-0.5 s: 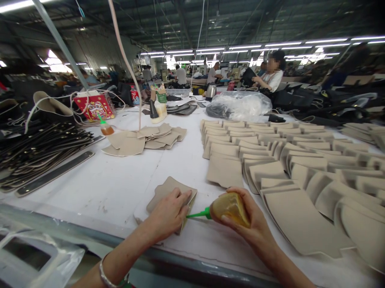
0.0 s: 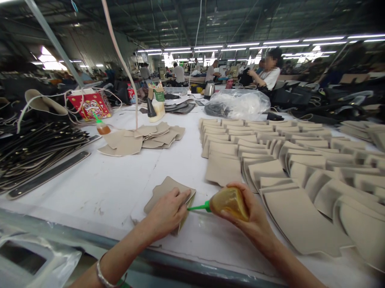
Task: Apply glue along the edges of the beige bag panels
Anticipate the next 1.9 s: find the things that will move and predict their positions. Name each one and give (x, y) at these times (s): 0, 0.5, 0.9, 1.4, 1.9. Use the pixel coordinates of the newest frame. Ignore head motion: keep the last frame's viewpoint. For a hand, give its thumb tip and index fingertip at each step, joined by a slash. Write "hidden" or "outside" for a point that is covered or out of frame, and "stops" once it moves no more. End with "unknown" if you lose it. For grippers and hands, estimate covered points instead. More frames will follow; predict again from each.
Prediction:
amber glue bottle with green nozzle: (229, 204) (232, 197) (232, 199) (232, 195) (224, 221)
right hand: (222, 206)/(229, 186) (224, 202)/(231, 182) (224, 202)/(231, 184) (224, 198)/(233, 182) (219, 221)/(227, 200)

